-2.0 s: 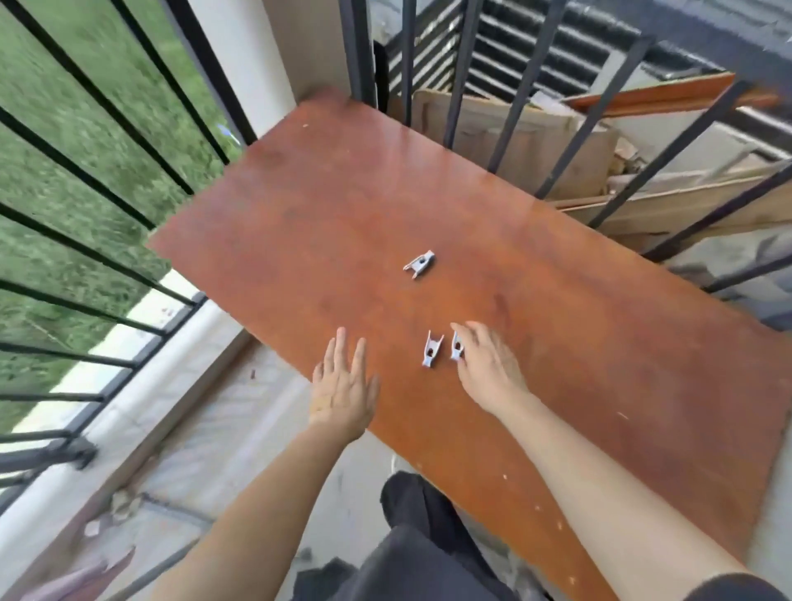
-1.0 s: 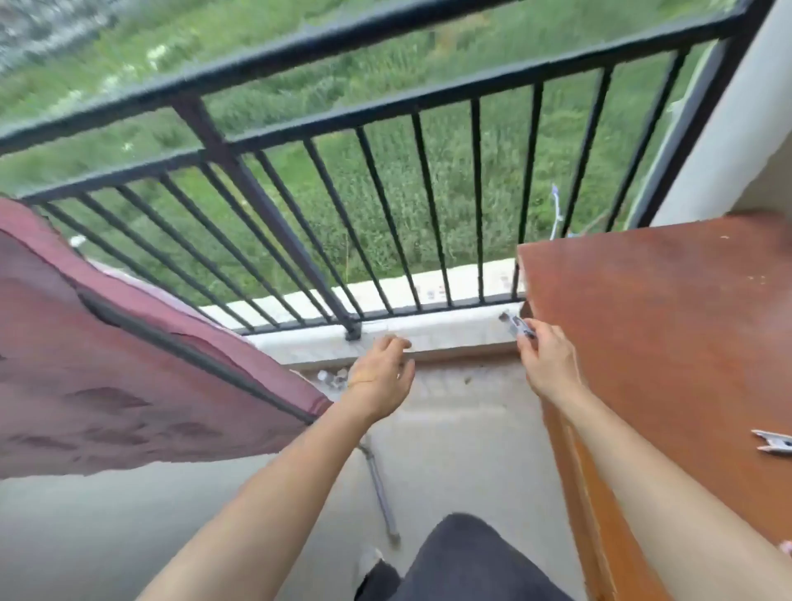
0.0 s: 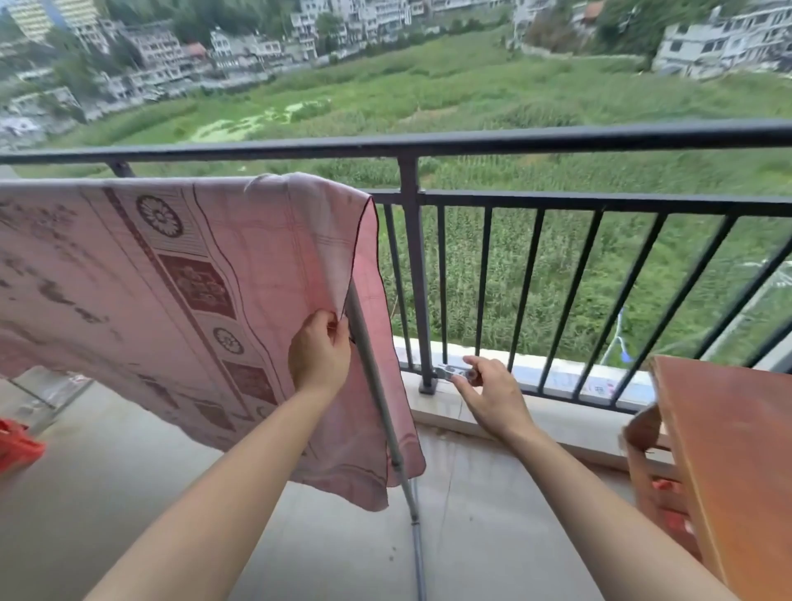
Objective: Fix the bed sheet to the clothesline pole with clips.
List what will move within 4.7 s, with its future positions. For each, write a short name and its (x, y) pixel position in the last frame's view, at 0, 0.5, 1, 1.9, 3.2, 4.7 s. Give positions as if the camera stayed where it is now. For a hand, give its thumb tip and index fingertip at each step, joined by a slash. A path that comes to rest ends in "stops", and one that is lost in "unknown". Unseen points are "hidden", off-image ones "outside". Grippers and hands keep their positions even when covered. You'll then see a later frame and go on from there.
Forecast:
silver metal clip: (454, 373) (461, 368) (457, 363) (405, 331) hidden hidden
pink floral bed sheet: (198, 310) (222, 285) (231, 269) (224, 264) (270, 281) (270, 281)
left hand: (342, 319)/(337, 330) (388, 319)/(388, 300) (351, 349)/(378, 295) (378, 306)/(384, 304) (480, 265)/(463, 274) (684, 559)/(681, 535)
right hand: (455, 375)/(465, 357) (463, 367)/(480, 349) (458, 359)/(473, 339) (413, 331)/(423, 327) (492, 342)/(506, 322) outside

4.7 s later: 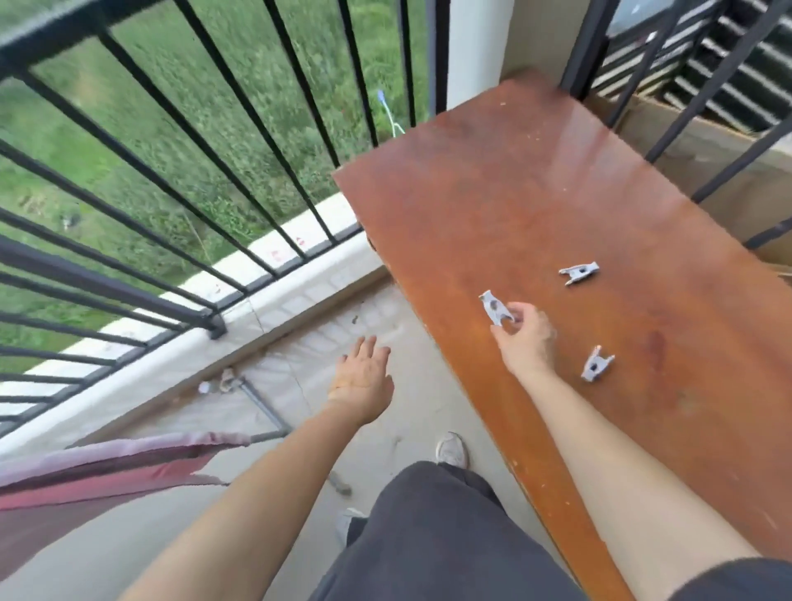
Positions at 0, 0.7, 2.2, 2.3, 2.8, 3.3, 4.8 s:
silver metal clip: (496, 309) (186, 433) (165, 460) (156, 460) (142, 460) (147, 464) hidden
silver metal clip: (598, 363) hidden hidden hidden hidden hidden (27, 568)
pink floral bed sheet: (87, 483) (87, 483) outside outside outside outside outside
left hand: (387, 372)/(384, 348) (91, 504)/(96, 468) (118, 452)/(134, 451) (133, 446)/(137, 446) (130, 443)/(128, 448) (219, 394)/(208, 376) outside
right hand: (494, 329)/(508, 311) (209, 441)/(223, 419) (191, 461)/(192, 447) (186, 459)/(184, 450) (156, 475)/(162, 429) (290, 385)/(307, 357) (90, 540)/(104, 507)

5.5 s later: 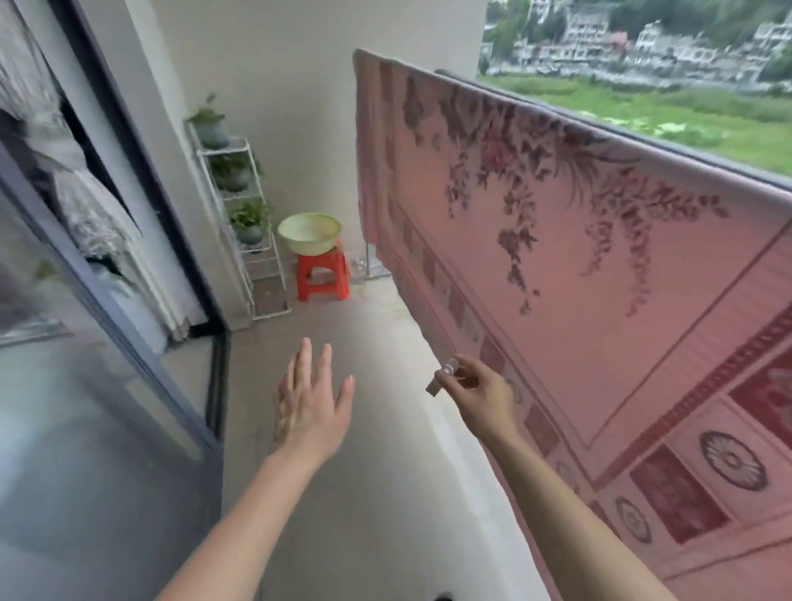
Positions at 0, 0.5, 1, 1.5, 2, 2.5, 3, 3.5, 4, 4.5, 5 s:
silver metal clip: (443, 375) (385, 216) (338, 155) (349, 141) (352, 134) (356, 144) (354, 128) (352, 111) (352, 108) (345, 80) (359, 101)
pink floral bed sheet: (582, 285) (582, 285) (582, 285) (582, 285) (582, 285) (393, 118) (379, 106) (379, 103) (378, 101) (373, 110) (366, 112)
left hand: (346, 377)/(323, 344) (331, 213)/(315, 198) (298, 157)/(288, 148) (319, 147)/(314, 142) (334, 132)/(329, 129) (359, 121)/(368, 120) (360, 113)/(367, 117) (363, 109)/(370, 113) (363, 108)/(368, 113) stops
right hand: (441, 377)/(446, 370) (384, 216)/(386, 218) (333, 157)/(341, 156) (350, 138)/(354, 141) (351, 133)/(354, 133) (355, 140)/(360, 140) (353, 123)/(356, 123) (349, 104)/(355, 107) (348, 99)/(355, 104) (340, 76)/(344, 74) (353, 97)/(356, 96)

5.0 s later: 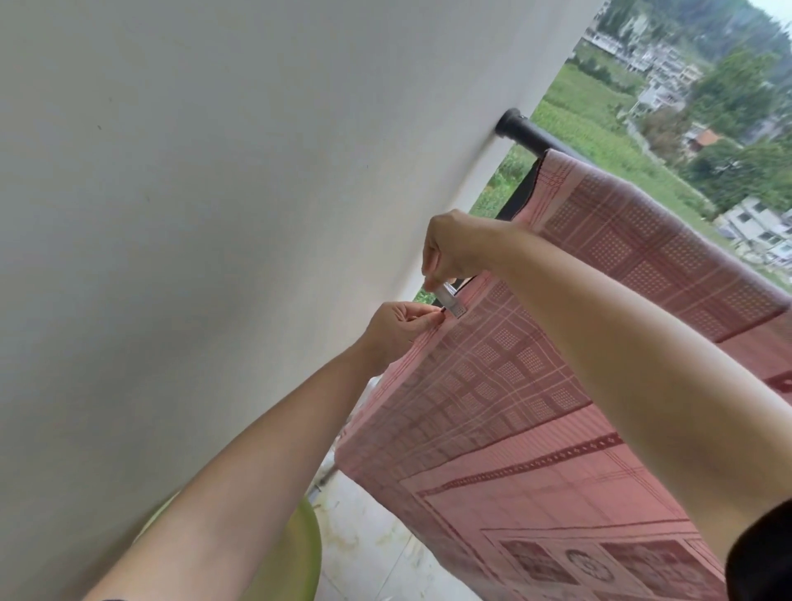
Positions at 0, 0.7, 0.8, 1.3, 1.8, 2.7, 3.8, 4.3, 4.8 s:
pink floral bed sheet: (557, 409) (580, 399) stops
left hand: (441, 315)/(444, 317) (393, 371)/(394, 353) (413, 411)/(409, 386) outside outside unknown
right hand: (425, 287)/(425, 272) (499, 385)/(504, 343) (545, 449)/(558, 404) outside outside unknown

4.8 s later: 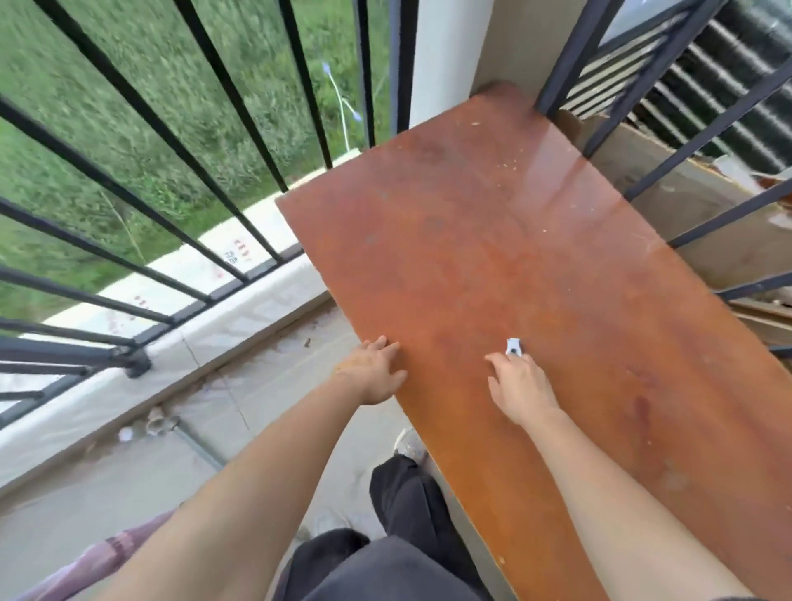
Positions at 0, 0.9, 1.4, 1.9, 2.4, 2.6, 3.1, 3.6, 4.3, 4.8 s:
silver metal clip: (514, 348) (318, 378) outside hidden hidden hidden hidden hidden hidden hidden
left hand: (404, 369)/(395, 340) (237, 474)/(207, 444) unknown
right hand: (499, 374)/(489, 355) (327, 403)/(327, 381) outside unknown

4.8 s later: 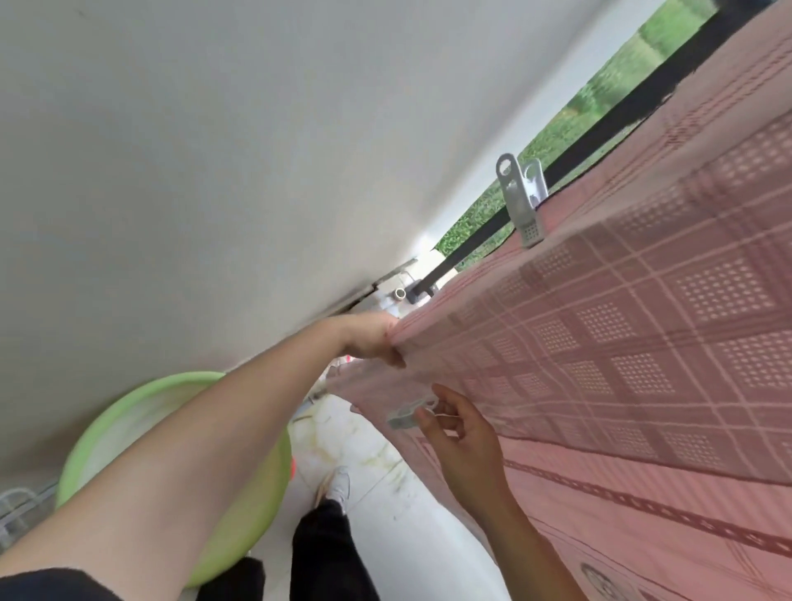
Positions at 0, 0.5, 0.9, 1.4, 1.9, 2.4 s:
silver metal clip: (412, 414) (417, 409) (413, 419) (376, 318) (365, 283) (389, 315)
pink floral bed sheet: (631, 347) (619, 349) (615, 352) (607, 366) (513, 402) (498, 412)
left hand: (397, 369)/(407, 354) (396, 376)/(418, 358) (396, 370)/(410, 354) (391, 355)/(402, 347) (399, 327)/(399, 327) (396, 330)/(400, 325)
right hand: (419, 413)/(430, 386) (424, 406)/(433, 379) (417, 418)/(427, 388) (371, 318)/(382, 286) (346, 256)/(362, 247) (367, 304)/(378, 290)

